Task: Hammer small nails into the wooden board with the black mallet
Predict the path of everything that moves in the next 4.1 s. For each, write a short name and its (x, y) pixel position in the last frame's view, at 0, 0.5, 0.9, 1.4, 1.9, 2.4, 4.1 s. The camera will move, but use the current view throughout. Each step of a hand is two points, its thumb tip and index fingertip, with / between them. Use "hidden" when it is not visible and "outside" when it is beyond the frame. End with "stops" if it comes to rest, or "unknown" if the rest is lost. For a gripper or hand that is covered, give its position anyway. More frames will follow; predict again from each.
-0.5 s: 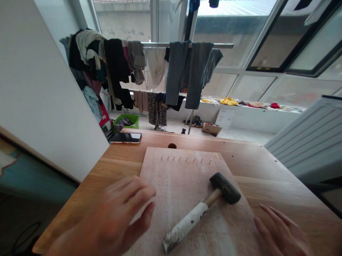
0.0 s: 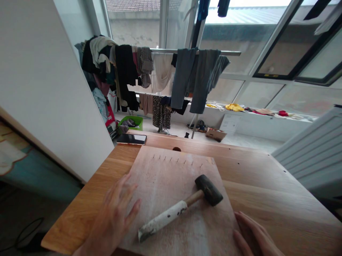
wooden board: (175, 196) (155, 195) (139, 185) (154, 190) (198, 202) (198, 202) (191, 197)
left hand: (137, 199)/(139, 187) (111, 204)/(113, 195) (99, 182)/(99, 179) (113, 195)/(115, 187) (157, 179)/(161, 173) (179, 154)/(174, 148) (152, 216)/(158, 197)

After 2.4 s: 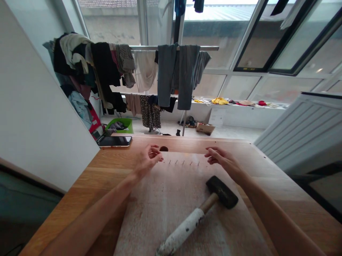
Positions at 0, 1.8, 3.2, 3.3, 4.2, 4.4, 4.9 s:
black mallet with white handle: (201, 211) (201, 211) (201, 211) (201, 211) (196, 192) (223, 196) (222, 178)
wooden board: (185, 201) (179, 197) (233, 179) (222, 181) (177, 184) stops
left hand: (163, 155)/(159, 148) (136, 226)/(143, 204) (199, 199)/(206, 183) (185, 199)/(193, 184) (180, 164)/(177, 152) (193, 175)/(198, 169) (193, 174)/(195, 172)
right hand: (207, 151)/(203, 153) (235, 218)/(229, 202) unknown

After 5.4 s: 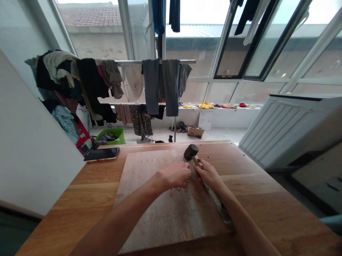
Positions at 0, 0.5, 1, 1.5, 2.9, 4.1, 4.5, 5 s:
black mallet with white handle: (206, 181) (206, 179) (209, 178) (208, 180) (202, 178) (189, 180) (188, 182) (193, 178)
left hand: (185, 181)/(185, 179) (178, 158)/(181, 160) (183, 157)/(185, 157) (183, 156)/(185, 157) (176, 187)/(172, 186) (176, 157)/(178, 152) (176, 157)/(178, 152) (175, 173)/(174, 169)
right hand: (194, 166)/(192, 164) (196, 164)/(194, 162) (195, 164)/(196, 167) (195, 161)/(193, 160) (195, 162)/(193, 160) (185, 161)/(183, 162) (183, 162)/(179, 162) (190, 160)/(189, 161)

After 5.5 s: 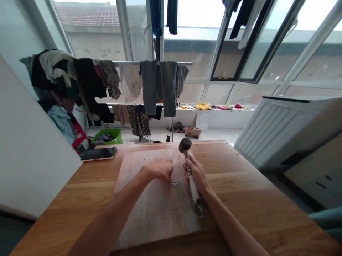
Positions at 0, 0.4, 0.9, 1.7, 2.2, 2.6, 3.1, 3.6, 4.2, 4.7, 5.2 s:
black mallet with white handle: (191, 175) (190, 175) (190, 175) (180, 177) (178, 179) (183, 177) (184, 177) (183, 175) (183, 175) (179, 175) (171, 175)
small metal nail: hidden (164, 185) (164, 185) (164, 185) (164, 185) (164, 185) (163, 182) (158, 158) (160, 157) stops
left hand: (168, 182)/(167, 179) (164, 158)/(166, 159) (165, 158)/(166, 160) (166, 158)/(168, 158) (165, 158)/(167, 159) (167, 169)/(167, 165) (159, 181)/(160, 181) (155, 160)/(158, 161) (160, 159)/(162, 160) stops
right hand: (185, 159)/(184, 162) (185, 159)/(183, 161) (185, 159)/(184, 162) (174, 162)/(174, 166) (171, 163)/(172, 167) (177, 161)/(177, 165) (178, 161)/(178, 163) (178, 160)/(178, 164) (178, 160)/(177, 164) (175, 161)/(175, 168) (164, 160)/(165, 164)

